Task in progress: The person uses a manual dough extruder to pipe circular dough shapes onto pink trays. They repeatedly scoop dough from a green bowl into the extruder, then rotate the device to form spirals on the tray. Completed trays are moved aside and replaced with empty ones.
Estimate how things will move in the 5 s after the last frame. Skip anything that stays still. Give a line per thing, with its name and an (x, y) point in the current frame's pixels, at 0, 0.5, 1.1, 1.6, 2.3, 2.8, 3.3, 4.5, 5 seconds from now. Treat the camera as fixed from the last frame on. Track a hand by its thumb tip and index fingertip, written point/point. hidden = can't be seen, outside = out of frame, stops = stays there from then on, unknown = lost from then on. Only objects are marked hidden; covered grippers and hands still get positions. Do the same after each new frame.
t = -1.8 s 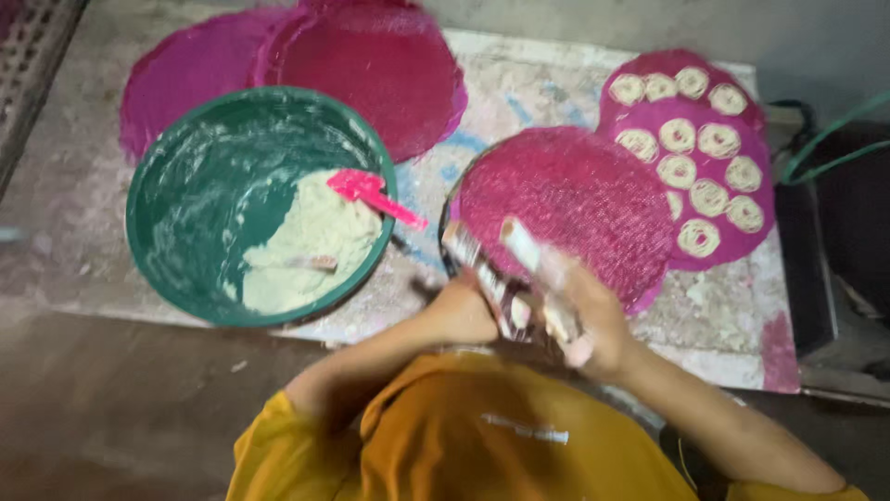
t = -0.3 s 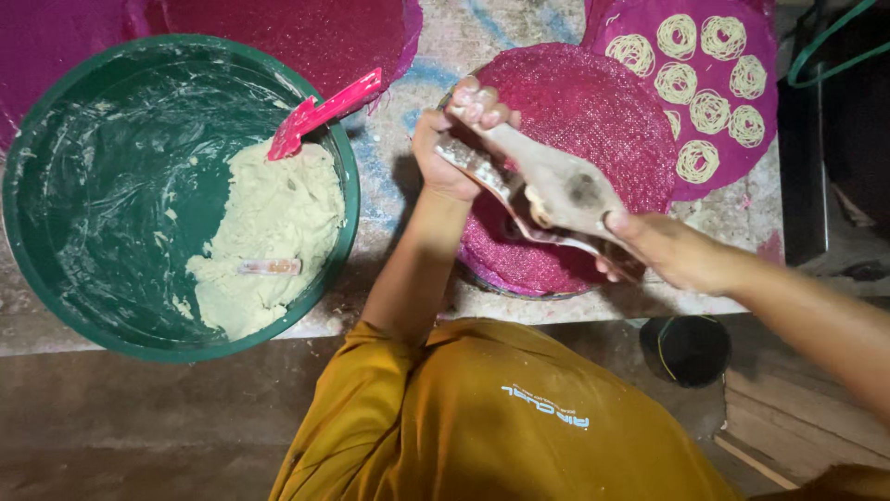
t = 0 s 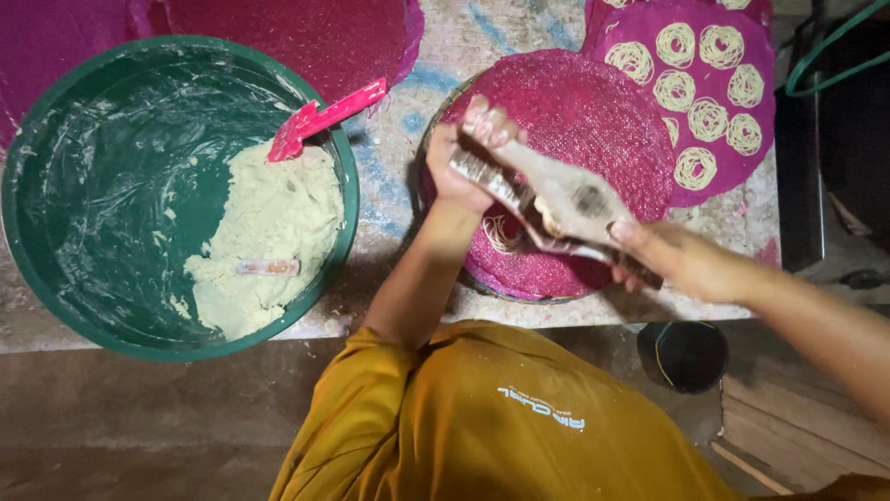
wooden dough extruder press: (567, 206) (574, 196) (575, 177) (548, 189) (511, 122) (520, 108) (537, 93) (521, 56) (539, 45)
left hand: (453, 126)/(469, 120) (459, 113)/(474, 110) (480, 175)/(486, 162) (435, 103)/(489, 75) (401, 38)/(423, 52) (397, 24)/(434, 30) (442, 129)/(440, 100) outside outside
right hand: (623, 227)/(618, 278) (625, 216)/(629, 261) (621, 209)/(610, 231) (605, 189)/(585, 235) (562, 135)/(565, 177) (567, 126)/(566, 160) (575, 117)/(560, 139) (564, 66)/(574, 107) (583, 58)/(581, 93)

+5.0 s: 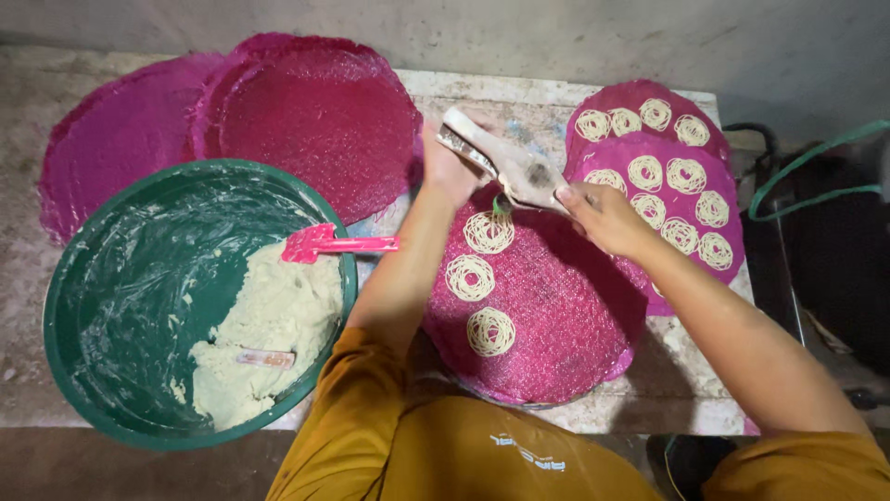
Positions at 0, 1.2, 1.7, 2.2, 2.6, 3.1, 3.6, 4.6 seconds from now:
wooden dough extruder press: (524, 177) outside outside (24, 459) (29, 403) (72, 347) (31, 377) (12, 347)
flat wooden dough stick: (263, 358) (263, 358) (263, 358) (266, 339) (269, 324) (281, 287) (240, 307) (199, 309)
left hand: (434, 111)/(475, 116) outside/(441, 500) outside/(196, 468) (86, 495)/(116, 473) (66, 440)/(45, 411) (117, 382)/(102, 364) (78, 380)/outside (50, 347)/outside
right hand: (561, 190)/(564, 216) (502, 480)/(526, 465) outside (86, 347)/outside (257, 352)/(256, 335) (274, 339)/(258, 309) (229, 355)/(217, 326) (219, 368)/(198, 341)

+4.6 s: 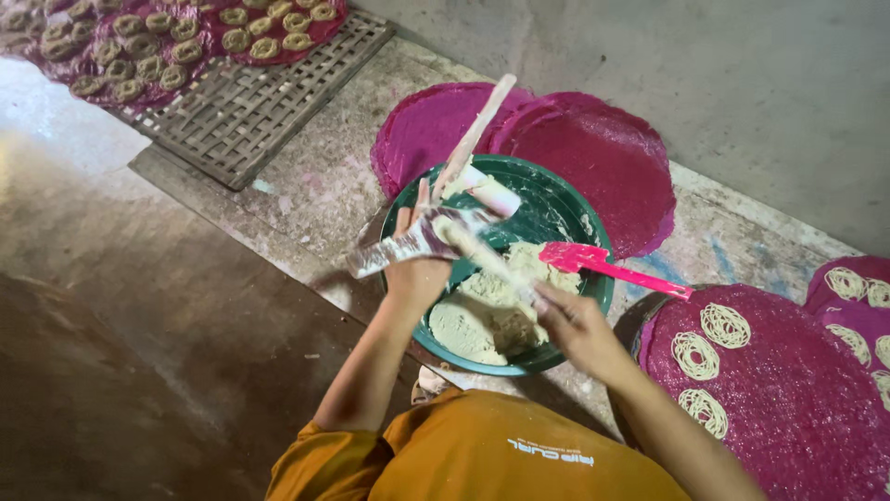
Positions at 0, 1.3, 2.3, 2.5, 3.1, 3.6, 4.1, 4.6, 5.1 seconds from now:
wooden dough extruder press: (442, 220) (470, 204) (456, 182) (462, 207) (481, 214) (486, 220) (483, 232) (500, 255) (494, 260)
flat wooden dough stick: (489, 260) (542, 228) (547, 219) (584, 206) (560, 216) (543, 207) (575, 220) (529, 266) (507, 281)
left hand: (456, 232)/(440, 199) (489, 254)/(492, 253) (474, 236)/(470, 208) (482, 239)/(474, 195) (499, 242)/(475, 188) (501, 242)/(491, 209) (491, 248)/(490, 219) (524, 285)/(527, 237) (514, 291)/(508, 235)
right hand: (538, 308)/(525, 281) (559, 258)/(562, 235) (563, 248)/(553, 230) (612, 244)/(584, 228) (588, 253)/(591, 230) (576, 248)/(580, 224) (614, 252)/(609, 230) (560, 288)/(552, 276) (547, 293)/(538, 282)

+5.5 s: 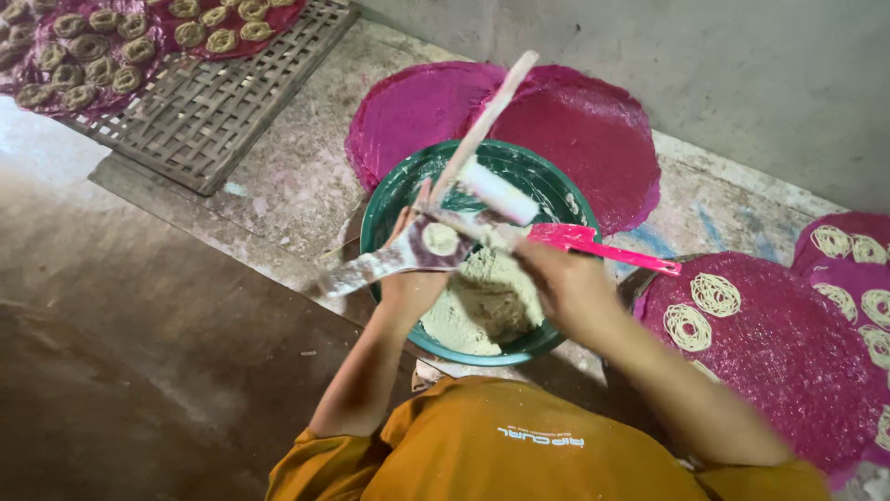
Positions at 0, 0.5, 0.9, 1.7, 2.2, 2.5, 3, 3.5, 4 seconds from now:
wooden dough extruder press: (439, 231) (446, 217) (580, 255) (814, 474) outside outside (839, 454) (796, 402) (809, 398)
flat wooden dough stick: (480, 230) (483, 247) (488, 263) (496, 289) stops
round pink mesh tray: (758, 362) (758, 362) (758, 362) (758, 362) (762, 369) (740, 359) (760, 364) stops
left hand: (465, 238)/(431, 190) (463, 228)/(415, 171) (546, 310)/(545, 287) outside/(789, 475) (687, 404)/(654, 344) (647, 345)/(636, 313) (766, 318)/(833, 309) (715, 287)/(731, 299) (727, 286)/(741, 295)
right hand: (523, 269)/(509, 236) (531, 293)/(524, 269) (683, 258)/(673, 210) outside outside outside outside (852, 447)/(827, 499) (856, 441)/(848, 493)

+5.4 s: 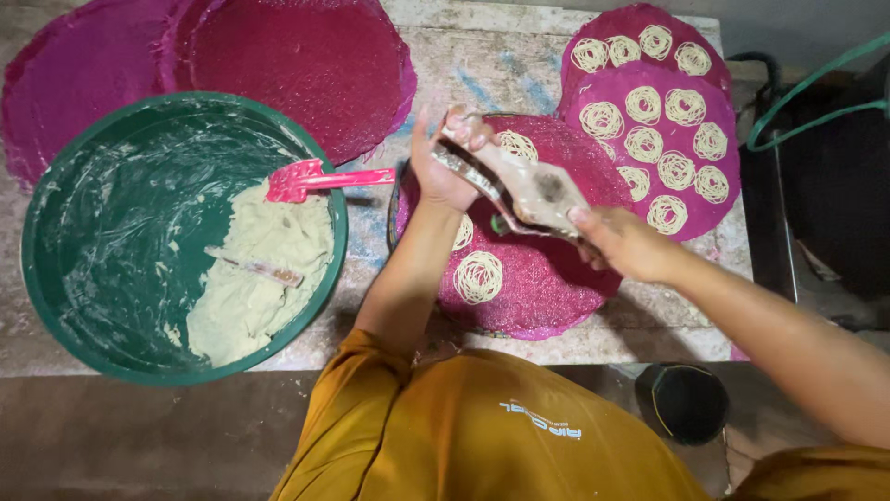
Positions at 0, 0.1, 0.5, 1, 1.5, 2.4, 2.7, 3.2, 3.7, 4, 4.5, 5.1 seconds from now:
wooden dough extruder press: (534, 195) (530, 202) (531, 189) (545, 174) (596, 182) (568, 269) (579, 274) (580, 251) (557, 282) (433, 485) (198, 407) (60, 288)
left hand: (423, 109)/(450, 130) (421, 119)/(448, 136) (424, 108)/(447, 128) (471, 116)/(509, 136) (498, 204)/(499, 175) (468, 179)/(488, 203) (479, 191)/(495, 215) (515, 212)/(545, 249) (518, 313)/(516, 277) (444, 494)/(475, 452) (174, 399)/(197, 373) (107, 332)/(98, 313)
right hand: (578, 213)/(586, 254) (574, 215)/(582, 254) (573, 202)/(581, 245) (583, 196)/(589, 227) (627, 211)/(617, 242) (609, 294)/(609, 308) (619, 297)/(623, 309) (620, 284)/(616, 277) (597, 359)/(601, 311) outside/(523, 389) (356, 496)/(391, 433) (238, 287)/(238, 263)

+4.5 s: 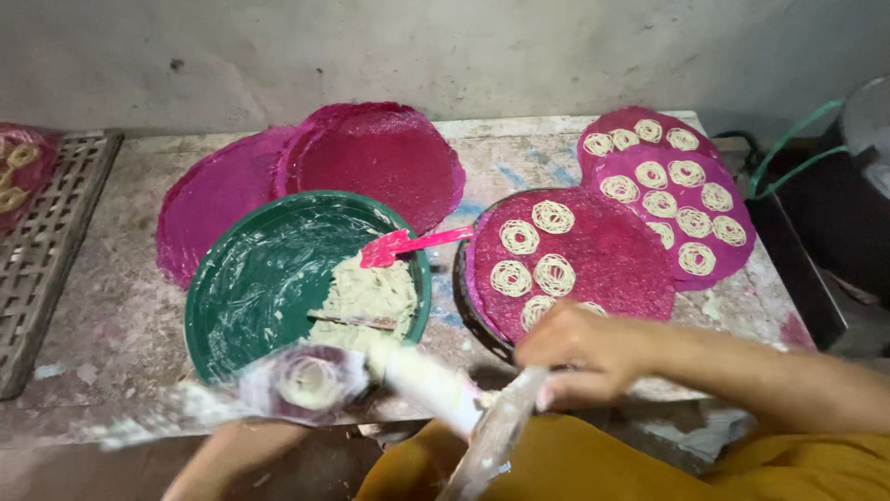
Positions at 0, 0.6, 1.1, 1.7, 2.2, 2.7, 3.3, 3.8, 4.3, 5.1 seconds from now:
wooden dough extruder press: (375, 390) (232, 331) (220, 355) (224, 346) (291, 340) (275, 334) (287, 320) (276, 326) (232, 320) (188, 283)
flat wooden dough stick: (353, 321) (363, 312) (389, 329) (423, 351) (384, 292) (335, 310) (327, 312) (323, 329) (261, 293) (334, 312)
left hand: (332, 407)/(344, 389) (261, 368)/(255, 352) (253, 359)/(224, 347) (255, 354)/(228, 339) (320, 342)/(295, 307) (295, 337)/(276, 309) (312, 324)/(297, 296) (305, 332)/(279, 292) (247, 316)/(209, 297) (239, 311)/(238, 300)
right hand: (539, 413)/(548, 379) (367, 322)/(367, 303) (343, 316)/(345, 310) (421, 350)/(414, 348) (383, 288)/(379, 283) (363, 306)/(332, 299) (343, 303)/(320, 304) (334, 325)/(319, 316) (303, 323)/(268, 304) (361, 324)/(338, 292)

